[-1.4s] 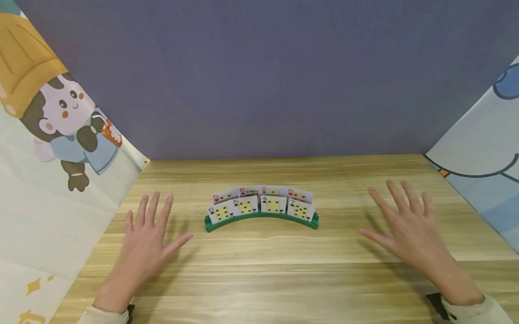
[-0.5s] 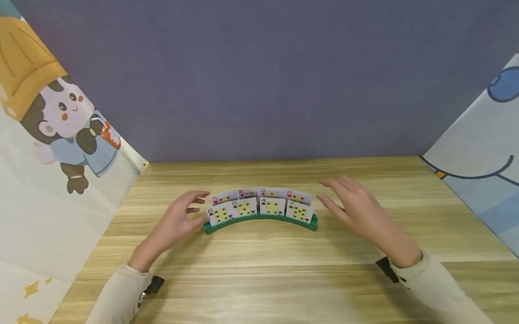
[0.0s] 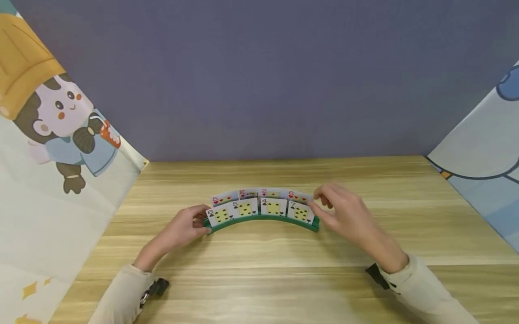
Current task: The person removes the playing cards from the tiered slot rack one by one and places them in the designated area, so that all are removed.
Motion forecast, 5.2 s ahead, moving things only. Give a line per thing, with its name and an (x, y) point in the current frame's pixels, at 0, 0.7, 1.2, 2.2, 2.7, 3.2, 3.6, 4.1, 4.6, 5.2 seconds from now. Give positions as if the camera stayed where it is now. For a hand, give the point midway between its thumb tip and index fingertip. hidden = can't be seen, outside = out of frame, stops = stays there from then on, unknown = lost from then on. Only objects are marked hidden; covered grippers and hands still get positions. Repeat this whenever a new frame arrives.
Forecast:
seven of spades playing card: (301, 212) (301, 214) (303, 211) (323, 202) (336, 187) (329, 181) (328, 195) (332, 197) (326, 194) (325, 194)
right hand: (316, 205) (311, 218) (316, 213) (336, 203) (351, 189) (343, 180) (340, 190) (343, 196) (337, 193) (337, 193)

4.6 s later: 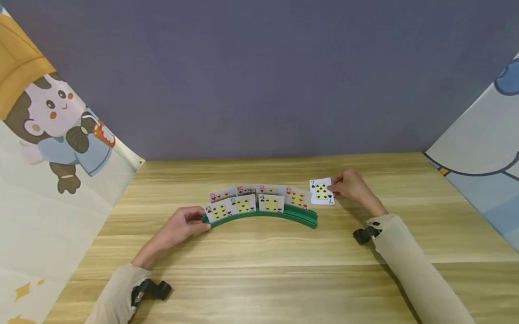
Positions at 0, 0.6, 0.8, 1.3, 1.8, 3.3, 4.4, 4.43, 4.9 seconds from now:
right hand: (334, 191) (334, 190) (334, 191) (334, 192) (329, 183) (281, 198) (283, 209) (282, 209) (279, 203)

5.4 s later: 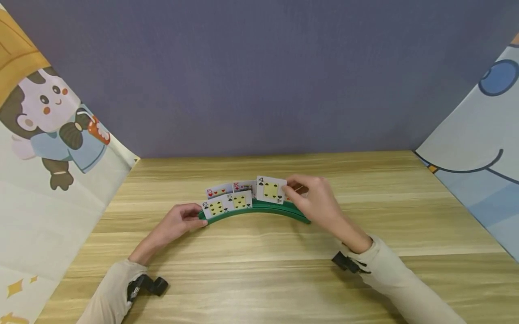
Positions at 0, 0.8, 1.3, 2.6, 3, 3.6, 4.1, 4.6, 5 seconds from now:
four of spades playing card: (271, 190) (297, 167) (315, 164) (343, 186) (344, 190) (343, 194) (345, 195) stops
right hand: (284, 188) (313, 167) (331, 160) (356, 176) (359, 182) (356, 188) stops

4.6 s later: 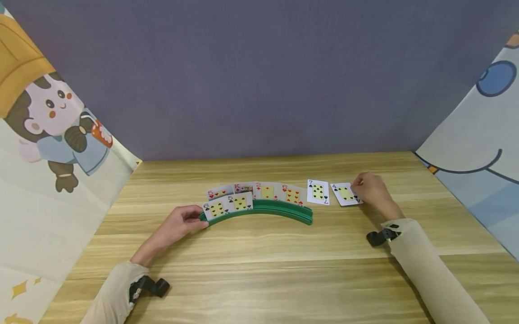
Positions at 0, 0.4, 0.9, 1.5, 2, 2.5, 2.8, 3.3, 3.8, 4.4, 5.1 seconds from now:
five of spades playing card: (241, 202) (241, 202) (241, 202) (241, 202) (241, 202) (241, 202) (240, 202) (241, 205) (241, 204) (240, 204) (248, 191)
right hand: (358, 188) (355, 186) (346, 179) (315, 164) (270, 169) (242, 193) (246, 197) (253, 201) (249, 202) (251, 205) (257, 192)

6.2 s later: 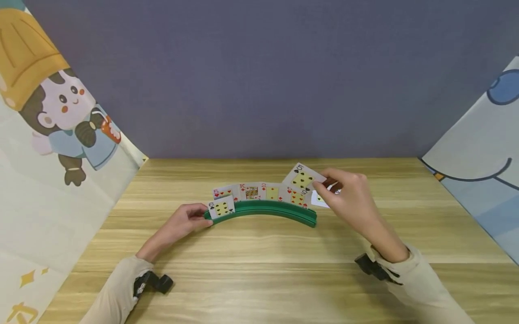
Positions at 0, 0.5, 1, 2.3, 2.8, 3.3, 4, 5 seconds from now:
five of spades playing card: (303, 180) (324, 174) (342, 174) (381, 197) (379, 198) (379, 199) (378, 200) hidden
right hand: (317, 181) (336, 174) (356, 173) (396, 194) (392, 196) (393, 199) (385, 191) (326, 170)

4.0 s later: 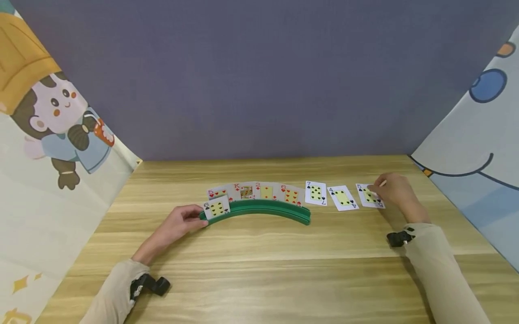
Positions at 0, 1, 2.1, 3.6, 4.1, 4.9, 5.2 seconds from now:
five of spades playing card: (370, 196) hidden (367, 186) stops
six of spades playing card: (217, 208) (217, 208) (217, 208) (219, 209) (218, 207) (225, 198) (236, 194)
right hand: (376, 188) (318, 168) (228, 181) (228, 208) (224, 203) (230, 195) (243, 194)

